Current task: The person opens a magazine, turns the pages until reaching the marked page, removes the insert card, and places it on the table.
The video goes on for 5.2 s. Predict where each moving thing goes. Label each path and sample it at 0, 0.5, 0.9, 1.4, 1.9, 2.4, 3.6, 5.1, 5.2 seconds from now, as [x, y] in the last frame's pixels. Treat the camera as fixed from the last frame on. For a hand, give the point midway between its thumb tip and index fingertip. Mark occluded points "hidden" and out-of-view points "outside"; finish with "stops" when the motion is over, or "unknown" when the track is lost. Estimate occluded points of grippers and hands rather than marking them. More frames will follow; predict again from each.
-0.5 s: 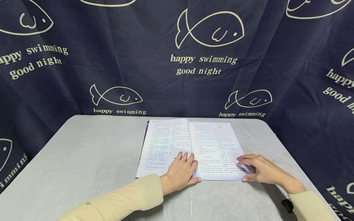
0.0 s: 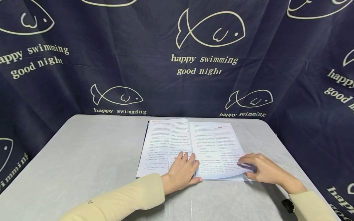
left hand: [203, 171] [205, 172] [206, 172] [205, 170] [205, 168] [205, 166] [207, 163] [204, 165] [204, 166]
right hand: [247, 169] [246, 163] [246, 161] [247, 156] [249, 150] [247, 153] [240, 171] [241, 174] [241, 174]

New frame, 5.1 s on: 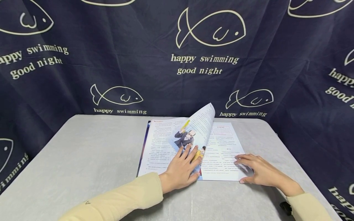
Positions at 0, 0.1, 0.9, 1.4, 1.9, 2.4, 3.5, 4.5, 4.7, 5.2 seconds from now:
right hand: [242, 174] [242, 174] [242, 174] [243, 174] [242, 173] [244, 171] [246, 161] [248, 155] [249, 153] [250, 151]

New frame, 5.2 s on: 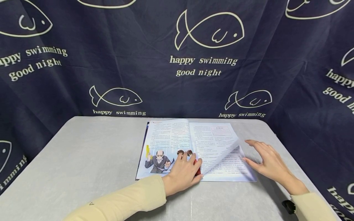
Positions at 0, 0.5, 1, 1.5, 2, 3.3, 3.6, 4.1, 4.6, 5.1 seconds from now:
right hand: [249, 151] [243, 157] [239, 167] [238, 171] [238, 173] [240, 174] stops

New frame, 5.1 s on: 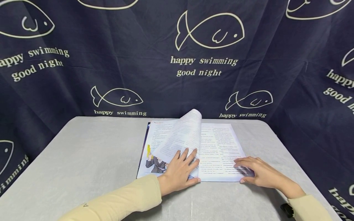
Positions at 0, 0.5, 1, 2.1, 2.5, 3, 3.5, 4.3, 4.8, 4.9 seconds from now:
left hand: [203, 170] [204, 171] [202, 172] [206, 172] [207, 172] [207, 170] [206, 168] [205, 165] stops
right hand: [242, 175] [243, 173] [245, 172] [247, 162] [247, 161] [247, 157] [250, 152] [240, 167] [239, 173] [239, 173]

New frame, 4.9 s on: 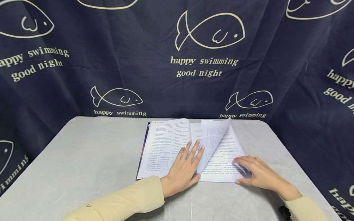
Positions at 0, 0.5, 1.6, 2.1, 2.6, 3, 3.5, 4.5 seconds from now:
left hand: [205, 162] [206, 164] [204, 165] [204, 168] [204, 170] [205, 172] [205, 172] [202, 173]

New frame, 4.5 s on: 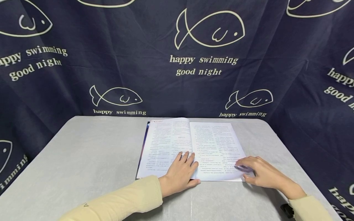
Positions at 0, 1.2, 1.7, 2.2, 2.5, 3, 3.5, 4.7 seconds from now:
left hand: [202, 172] [206, 172] [206, 170] [205, 169] [205, 168] [205, 166] stops
right hand: [244, 171] [245, 161] [246, 159] [247, 152] [248, 149] [245, 154] [240, 164] [238, 172]

